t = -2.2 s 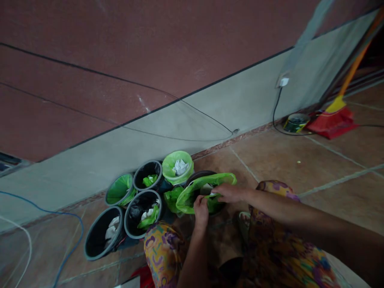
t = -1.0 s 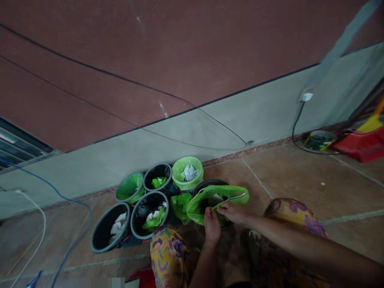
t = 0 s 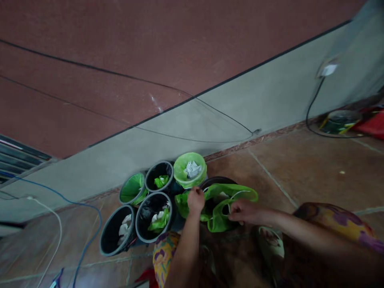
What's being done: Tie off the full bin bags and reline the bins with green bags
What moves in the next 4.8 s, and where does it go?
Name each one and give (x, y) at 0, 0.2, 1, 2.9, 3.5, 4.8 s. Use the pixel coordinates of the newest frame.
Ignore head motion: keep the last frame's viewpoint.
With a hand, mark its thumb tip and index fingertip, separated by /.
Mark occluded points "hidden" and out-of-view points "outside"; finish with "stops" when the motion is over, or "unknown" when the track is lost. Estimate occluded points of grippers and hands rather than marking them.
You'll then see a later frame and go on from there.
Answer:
left hand: (200, 192)/(201, 190) (205, 192)/(205, 189) (194, 178)/(195, 181) (210, 187)/(216, 191) (220, 192)/(226, 200) (210, 183)/(217, 192)
right hand: (230, 218)/(238, 223) (231, 219)/(238, 224) (214, 177)/(220, 183) (213, 165)/(213, 167) (210, 174)/(212, 161) (212, 184)/(206, 183)

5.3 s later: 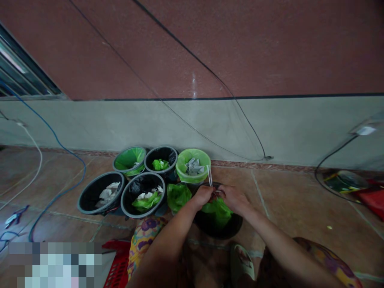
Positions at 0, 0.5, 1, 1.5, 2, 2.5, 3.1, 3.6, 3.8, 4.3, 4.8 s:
left hand: (215, 190)/(219, 196) (215, 195)/(221, 194) (215, 190)/(218, 191) (212, 189)/(215, 194) (208, 188)/(209, 194) (214, 179)/(211, 188) (222, 190)/(218, 192) (217, 193)/(215, 192) (217, 194)/(217, 192) (217, 188)/(216, 188) (216, 192)/(216, 194)

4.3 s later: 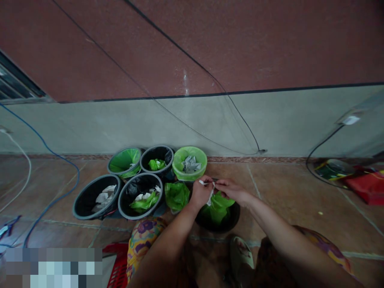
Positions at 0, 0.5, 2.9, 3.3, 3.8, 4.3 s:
left hand: (213, 184)/(213, 184) (213, 188)/(213, 190) (209, 203)/(211, 199) (194, 193)/(196, 190) (214, 209)/(211, 187) (209, 198)/(211, 197)
right hand: (213, 186)/(213, 192) (219, 187)/(216, 192) (214, 201)/(214, 201) (224, 198)/(223, 197) (221, 196)/(220, 196) (215, 198)/(211, 191)

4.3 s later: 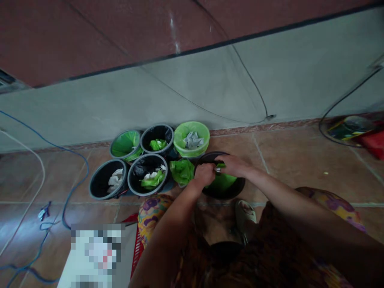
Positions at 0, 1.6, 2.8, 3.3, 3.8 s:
left hand: (213, 170)/(215, 169) (216, 166)/(219, 168) (209, 170)/(210, 163) (212, 177)/(215, 175) (199, 171)/(204, 167)
right hand: (220, 170)/(215, 164) (221, 170)/(218, 167) (220, 165)/(222, 170) unknown

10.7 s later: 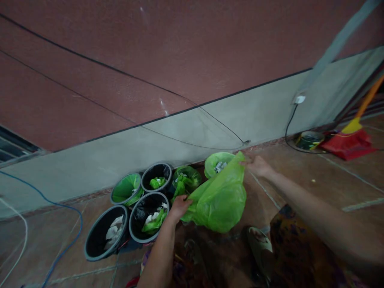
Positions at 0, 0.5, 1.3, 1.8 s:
empty green plastic bag: (219, 198) (208, 194) (223, 187) (216, 186)
left hand: (193, 200)/(192, 204) (194, 194)/(191, 195) (192, 186)/(191, 183) (194, 188)/(196, 179)

